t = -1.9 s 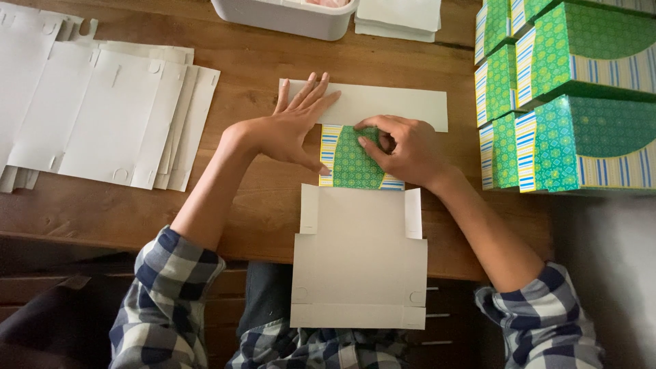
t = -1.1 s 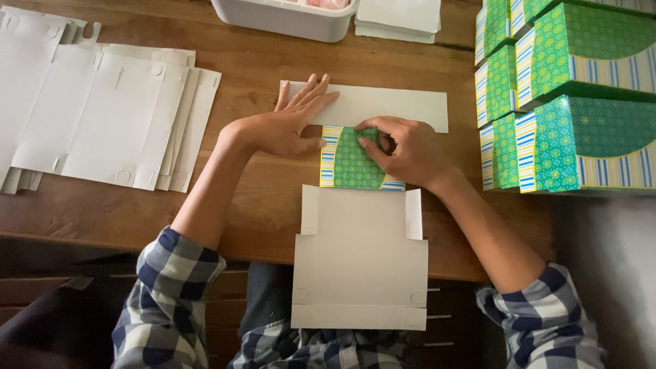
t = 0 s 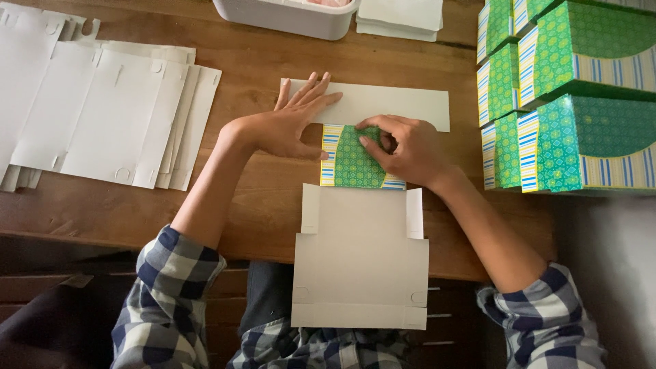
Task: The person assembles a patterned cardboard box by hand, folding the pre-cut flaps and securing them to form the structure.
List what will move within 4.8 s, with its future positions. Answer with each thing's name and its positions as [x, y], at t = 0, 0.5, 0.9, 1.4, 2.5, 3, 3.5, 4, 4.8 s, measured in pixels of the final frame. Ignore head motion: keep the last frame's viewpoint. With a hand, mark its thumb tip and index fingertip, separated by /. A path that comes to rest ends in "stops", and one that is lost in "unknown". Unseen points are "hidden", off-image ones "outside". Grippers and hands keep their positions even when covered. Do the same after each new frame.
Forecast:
left hand: [325, 162]/[341, 99] [328, 156]/[341, 98] [326, 159]/[341, 98] [328, 156]/[342, 98] [331, 188]/[343, 98] [330, 163]/[342, 99] [334, 176]/[342, 100] [339, 181]/[342, 99] [339, 182]/[343, 99]

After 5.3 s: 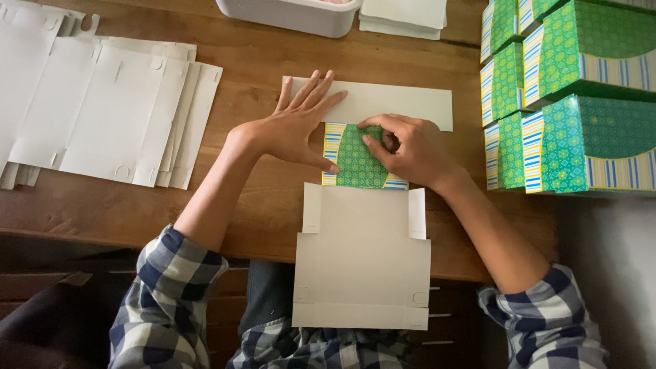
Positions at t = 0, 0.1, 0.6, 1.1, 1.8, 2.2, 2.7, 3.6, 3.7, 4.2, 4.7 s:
green patterned cardboard box blank: [365, 194] [365, 194] [365, 195] [364, 194] [366, 198] [366, 190] [311, 186] [453, 112] [405, 65] [383, 68] [351, 88]
left hand: [341, 181]/[345, 96] [341, 181]/[345, 96] [342, 180]/[345, 97] [343, 173]/[346, 98] [360, 208]/[368, 115] [354, 176]/[361, 88] [309, 90]/[315, 12] [307, 90]/[309, 85] [306, 97]/[312, 88] [296, 97]/[301, 94] [277, 109]/[261, 123]
right hand: [366, 138]/[361, 127] [369, 134]/[360, 128] [362, 145]/[361, 128] [365, 139]/[361, 127] [382, 124]/[372, 116] [394, 117]/[388, 110] [373, 165]/[379, 109] [427, 112]/[405, 98] [430, 110]/[404, 105] [409, 101]/[402, 109] [403, 119]/[431, 160]

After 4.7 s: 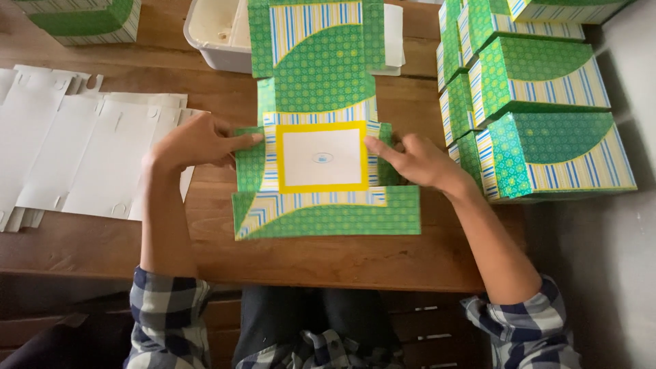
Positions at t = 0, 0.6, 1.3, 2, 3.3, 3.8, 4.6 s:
green patterned cardboard box blank: [321, 121] [316, 168] [325, 189] [319, 184] stops
left hand: [257, 143]/[245, 156] [299, 139]/[296, 98] [344, 215]/[343, 137] [338, 246]/[340, 194] [329, 236]/[330, 166] [350, 233]/[359, 156] [342, 228]/[348, 146]
right hand: [367, 144]/[399, 178] [386, 191]/[403, 197] [385, 184]/[417, 209] [397, 203]/[416, 214] [341, 214]/[361, 204] [343, 204]/[366, 190] [348, 192]/[364, 156]

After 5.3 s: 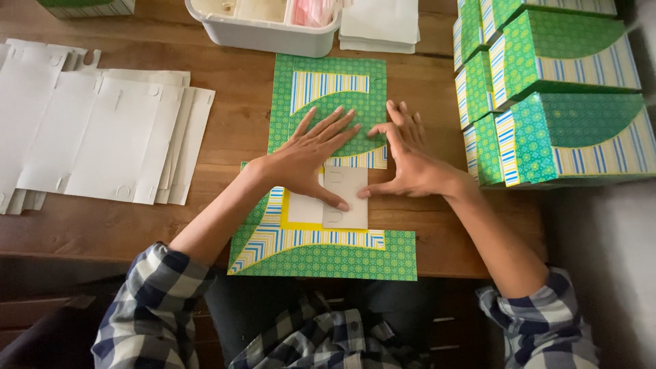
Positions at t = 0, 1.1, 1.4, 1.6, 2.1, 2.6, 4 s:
left hand: [349, 215]/[361, 129] [360, 194]/[355, 130] [359, 191]/[356, 131] [356, 190]/[356, 129] [357, 188]/[356, 131] [352, 176]/[355, 130] [350, 176]/[352, 130]
right hand: [357, 199]/[369, 135] [357, 224]/[359, 130] [354, 226]/[361, 131] [354, 225]/[362, 131] [358, 182]/[363, 127] [354, 191]/[361, 130] [357, 190]/[363, 131]

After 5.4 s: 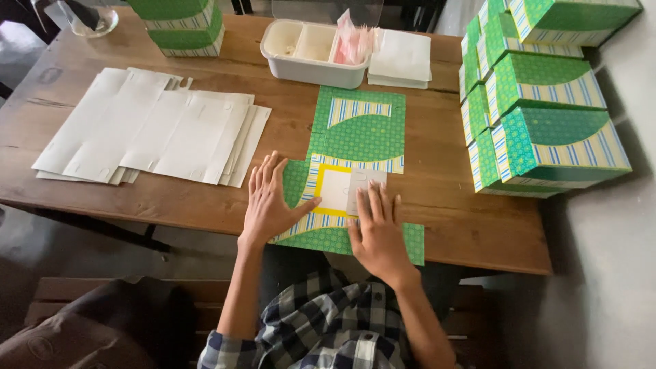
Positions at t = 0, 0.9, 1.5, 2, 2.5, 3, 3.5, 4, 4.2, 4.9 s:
left hand: [322, 206]/[287, 162] [314, 177]/[285, 163] [306, 165]/[288, 156] [319, 178]/[296, 164] [304, 175]/[300, 151] [305, 203]/[294, 176] [341, 229]/[326, 172] [349, 222]/[347, 185] [353, 225]/[347, 189] [324, 179]/[315, 143]
right hand: [350, 222]/[357, 192] [345, 219]/[354, 193] [345, 219]/[354, 193] [346, 220]/[354, 194] [345, 220]/[353, 191] [319, 215]/[327, 185] [322, 220]/[319, 194] [350, 223]/[353, 174] [349, 227]/[339, 185] [328, 216]/[338, 193]

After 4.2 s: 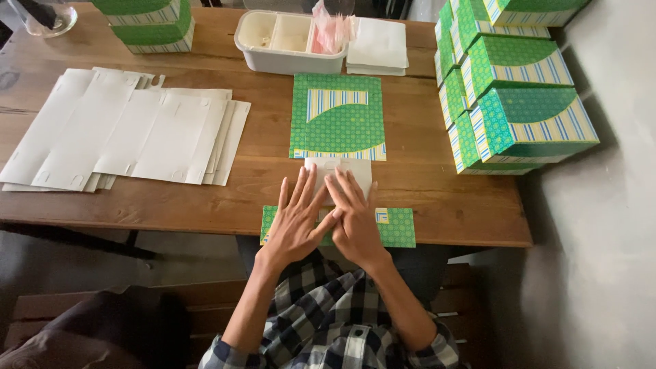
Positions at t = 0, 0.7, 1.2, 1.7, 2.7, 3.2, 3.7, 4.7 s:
left hand: [343, 215]/[334, 180] [311, 172]/[299, 136] [314, 194]/[308, 140] [312, 199]/[312, 150] [300, 166]/[305, 140] [306, 166]/[306, 141] [307, 175]/[306, 142] [310, 196]/[310, 151]
right hand: [339, 217]/[326, 177] [317, 208]/[326, 184] stops

